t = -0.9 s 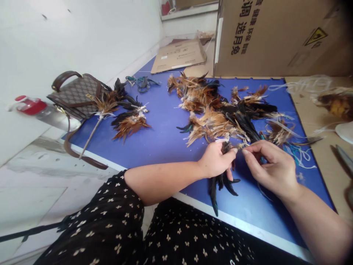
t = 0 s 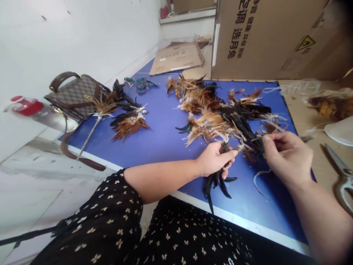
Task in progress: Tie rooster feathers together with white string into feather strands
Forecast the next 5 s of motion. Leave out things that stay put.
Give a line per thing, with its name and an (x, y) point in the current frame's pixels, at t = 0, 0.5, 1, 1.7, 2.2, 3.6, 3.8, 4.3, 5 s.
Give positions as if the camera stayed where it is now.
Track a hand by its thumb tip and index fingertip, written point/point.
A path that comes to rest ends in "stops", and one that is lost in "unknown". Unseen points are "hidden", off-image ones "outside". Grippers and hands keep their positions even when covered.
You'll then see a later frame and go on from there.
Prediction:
black rooster feather bundle: (221, 169) (223, 161) (219, 169) (223, 165) (222, 166) (225, 165) (225, 165) (222, 167) (228, 159)
short white string piece: (251, 143) (238, 139) (233, 147) (234, 143) (233, 147) (239, 145) (239, 144) (258, 139) (246, 165)
left hand: (245, 152)/(232, 156) (239, 144)/(238, 147) (239, 161)/(239, 161) (244, 148)/(234, 149) (238, 151)/(232, 149) (248, 149)/(236, 149) (246, 147)/(236, 148) (241, 148)/(233, 152) (239, 145)/(235, 142)
right hand: (264, 136)/(269, 139) (246, 146)/(244, 141) (237, 153)/(236, 141) (245, 149)/(244, 147) (239, 153)/(238, 155) (242, 147)/(243, 150) (244, 146)/(245, 149) (277, 134)/(286, 134) (260, 142)/(256, 142)

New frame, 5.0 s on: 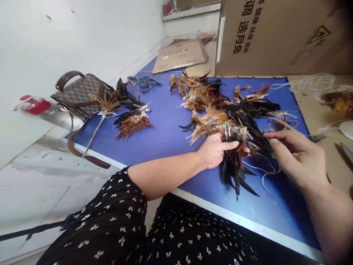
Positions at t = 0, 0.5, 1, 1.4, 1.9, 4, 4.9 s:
black rooster feather bundle: (234, 158) (233, 157) (227, 159) (228, 155) (228, 154) (229, 157) (234, 167)
left hand: (246, 143)/(241, 140) (242, 137)/(244, 138) (236, 140)/(240, 136) (235, 135)/(240, 131) (237, 135)/(237, 136) unknown
right hand: (269, 141)/(263, 140) (257, 141)/(255, 138) (264, 136)/(271, 139) (277, 130)/(273, 136) (275, 134)/(265, 137) (242, 151)/(242, 155) (247, 150)/(247, 152)

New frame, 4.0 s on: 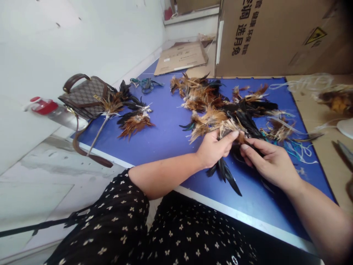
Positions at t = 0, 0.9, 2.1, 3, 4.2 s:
black rooster feather bundle: (227, 155) (232, 164) (219, 176) (221, 170) (221, 166)
right hand: (240, 148)/(240, 152) (243, 146)/(245, 149) (244, 156)/(234, 157) (244, 147)/(240, 132) (246, 151)/(239, 133)

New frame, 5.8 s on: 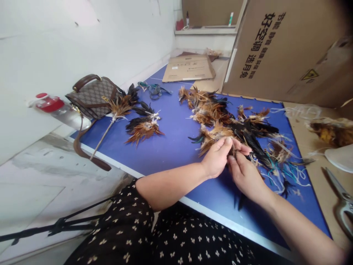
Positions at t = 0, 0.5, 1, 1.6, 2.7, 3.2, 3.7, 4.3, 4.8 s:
black rooster feather bundle: (237, 166) (249, 170) (249, 176) (232, 175) (224, 166) (224, 171) (223, 174) (224, 173) (224, 176)
short white string piece: (260, 191) (260, 191) (260, 191) (260, 191) (278, 183) outside hidden hidden hidden
curled white string piece: (275, 205) (275, 205) (275, 205) (275, 205) (275, 205) (275, 205) (280, 200) outside outside
left hand: (233, 135)/(239, 145) (238, 146)/(255, 147) (242, 152)/(256, 155) (250, 156)/(248, 163) (248, 148)/(243, 154) (249, 151)/(243, 156) (246, 145)/(237, 154) (243, 142)/(232, 152) (246, 146)/(234, 156)
right hand: (226, 155)/(228, 161) (241, 158)/(243, 171) (241, 165)/(244, 176) (262, 167)/(260, 152) (288, 187)/(288, 188) outside (280, 184)/(285, 185) outside outside

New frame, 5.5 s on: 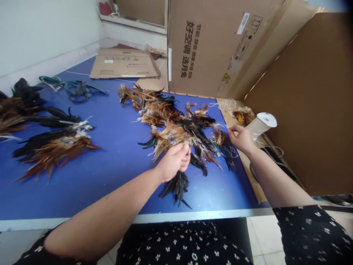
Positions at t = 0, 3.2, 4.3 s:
black rooster feather bundle: (179, 175) (180, 175) (180, 166)
white string length: (225, 127) hidden (194, 151)
left hand: (194, 143)/(187, 154) (194, 143)/(190, 154) (185, 136)/(184, 144)

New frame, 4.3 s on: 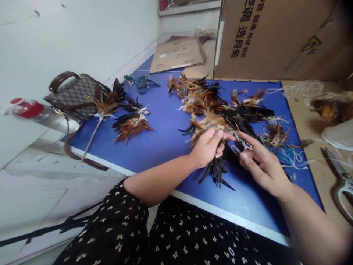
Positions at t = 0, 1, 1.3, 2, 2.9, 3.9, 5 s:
black rooster feather bundle: (216, 160) (213, 175) (213, 183) (222, 167) (213, 160) (209, 161) (214, 167)
white string length: (236, 149) (247, 161) (244, 169) (241, 165) (234, 150) (240, 143) (237, 146)
left hand: (227, 129)/(224, 138) (242, 164)/(239, 169) (245, 183)/(244, 189) (234, 170)/(233, 175) (233, 144)/(230, 149) (229, 140)/(225, 146) (240, 150)/(236, 156)
right hand: (243, 155)/(239, 133) (252, 159)/(245, 141) (245, 159)/(235, 151) (242, 160)/(244, 168) (236, 156)/(240, 167) (258, 145)/(255, 149) (244, 151)/(241, 144)

